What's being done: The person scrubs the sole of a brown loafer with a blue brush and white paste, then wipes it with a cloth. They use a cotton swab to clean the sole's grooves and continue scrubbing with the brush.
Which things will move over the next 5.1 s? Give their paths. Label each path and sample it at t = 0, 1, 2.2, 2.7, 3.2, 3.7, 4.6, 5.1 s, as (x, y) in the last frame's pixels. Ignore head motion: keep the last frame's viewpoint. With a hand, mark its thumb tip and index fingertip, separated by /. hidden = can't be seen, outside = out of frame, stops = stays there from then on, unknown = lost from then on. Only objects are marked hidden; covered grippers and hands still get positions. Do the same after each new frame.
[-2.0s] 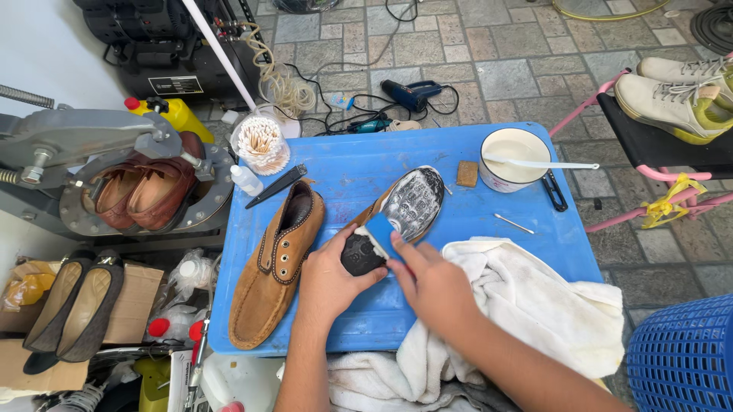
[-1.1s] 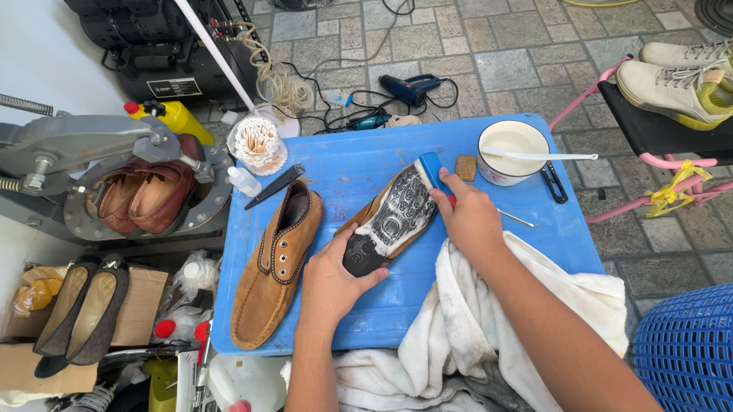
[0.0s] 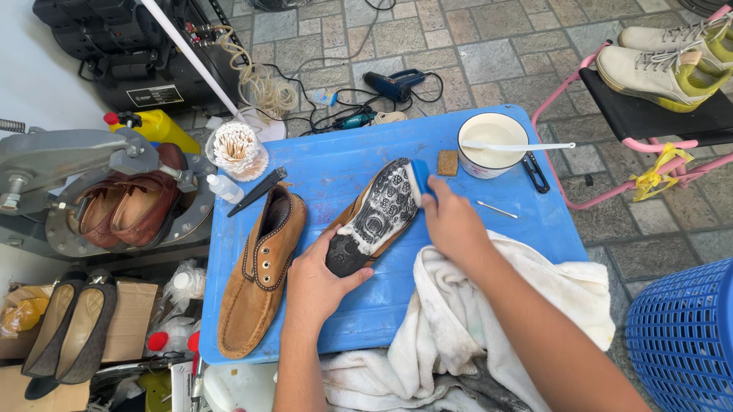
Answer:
blue brush with red handle: (421, 184) (413, 174) (431, 172) (412, 195) (411, 217) (394, 223) (392, 210) (380, 209)
left hand: (372, 273)/(337, 226) (372, 275)/(337, 225) (371, 281)/(344, 217) (368, 278)/(339, 223) (371, 276)/(317, 202) (370, 276)/(312, 202) stops
right hand: (426, 198)/(431, 182) (416, 192)/(422, 171) (434, 186)/(440, 164) (416, 215)/(420, 190) (416, 244)/(422, 214) (404, 253)/(404, 226) (402, 238)/(399, 208) (392, 236)/(390, 211)

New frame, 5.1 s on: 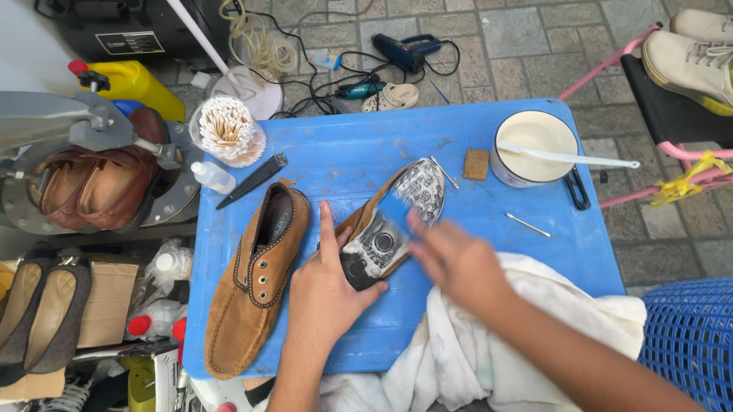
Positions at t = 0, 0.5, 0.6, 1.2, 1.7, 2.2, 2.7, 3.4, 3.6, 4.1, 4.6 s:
blue brush with red handle: (400, 216) (388, 239) (420, 193) (445, 167) (446, 173) (432, 186) (418, 193) (405, 221) (399, 233) (393, 227) (443, 176)
right hand: (412, 248)/(412, 219) (405, 271)/(399, 235) (426, 230)/(425, 197) (447, 189)/(452, 164) (446, 195)/(451, 168) (435, 217)/(439, 188) (420, 218)/(425, 190) (413, 262)/(412, 226) (416, 262)/(414, 228) (406, 269)/(404, 233) (443, 200)/(448, 170)

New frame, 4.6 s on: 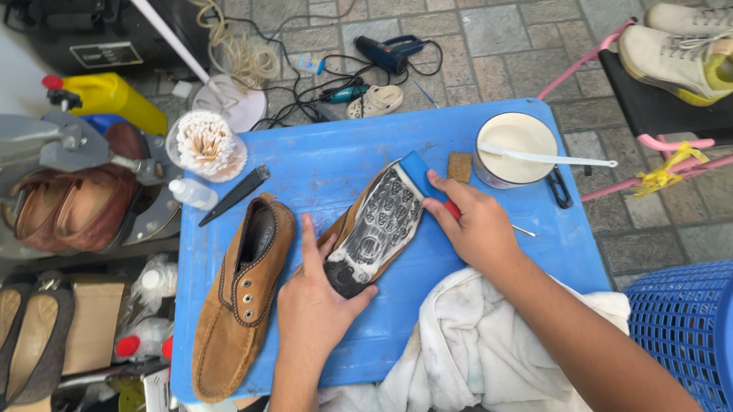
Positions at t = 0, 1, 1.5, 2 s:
brown suede loafer with black sole: (373, 229) (362, 255) (358, 271) (373, 234)
blue brush with red handle: (425, 182) (491, 210) stops
white cloth: (481, 346) (508, 353) (508, 334) (470, 317)
left hand: (373, 292)/(299, 216) (353, 323)/(293, 242) (343, 337)/(291, 254) (348, 330)/(274, 262)
right hand: (426, 206)/(430, 176) (457, 335)/(443, 304) (483, 345)/(482, 320) (316, 331)/(300, 281)

